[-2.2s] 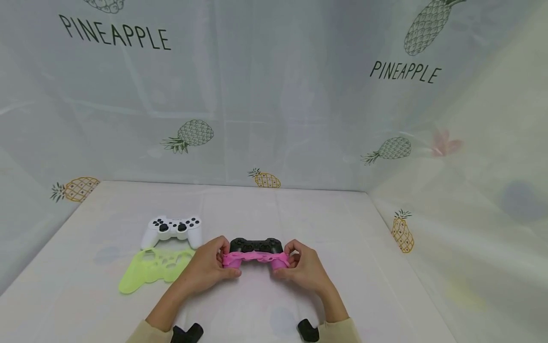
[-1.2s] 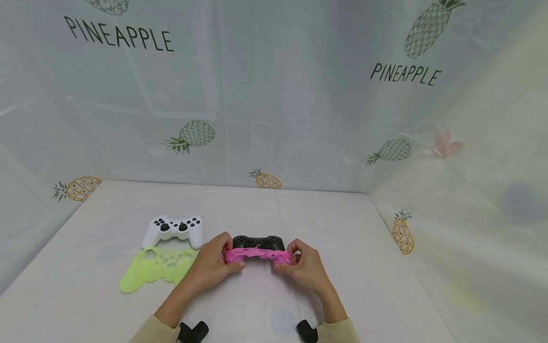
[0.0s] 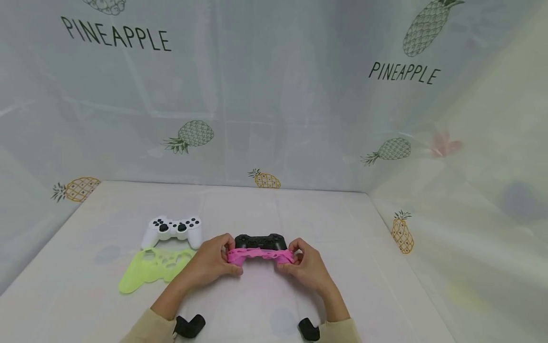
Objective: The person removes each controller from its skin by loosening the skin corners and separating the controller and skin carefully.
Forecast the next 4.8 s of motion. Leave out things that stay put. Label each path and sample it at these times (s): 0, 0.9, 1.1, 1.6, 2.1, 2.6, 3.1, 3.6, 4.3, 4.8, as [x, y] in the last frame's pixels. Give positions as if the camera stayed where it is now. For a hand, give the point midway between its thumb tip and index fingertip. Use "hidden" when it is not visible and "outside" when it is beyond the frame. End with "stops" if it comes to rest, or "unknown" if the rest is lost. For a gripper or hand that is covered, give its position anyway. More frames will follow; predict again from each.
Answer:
pink silicone controller skin: [260, 253] [261, 252] [261, 252] [260, 251] [261, 251] [260, 252] [260, 259] [257, 263] stops

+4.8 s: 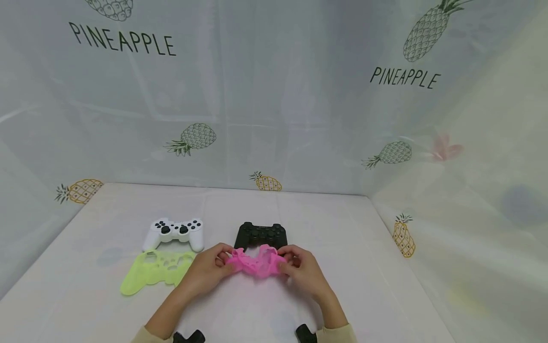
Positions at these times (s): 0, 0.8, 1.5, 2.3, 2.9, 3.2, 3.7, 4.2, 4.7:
pink silicone controller skin: [257, 264] [255, 260] [254, 260] [255, 264] [266, 262] [288, 261] [320, 261] [328, 261] [327, 263]
left hand: [236, 264] [234, 260] [232, 262] [234, 259] [243, 263] [266, 264] [301, 267] [312, 267] [311, 273]
right hand: [278, 265] [277, 262] [276, 262] [276, 261] [290, 255] [313, 255] [344, 258] [353, 259] [352, 262]

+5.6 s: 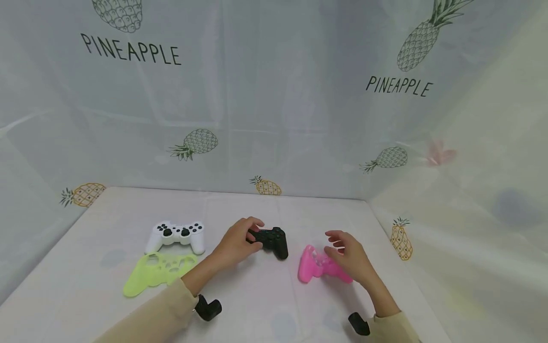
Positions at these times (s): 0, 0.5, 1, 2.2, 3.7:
black game controller: [263, 238] [263, 238] [262, 238] [285, 229] [316, 230]
left hand: [263, 239] [242, 235] [242, 241] [268, 237] [303, 235]
right hand: [330, 245] [298, 239] [282, 242] [301, 233] [332, 235]

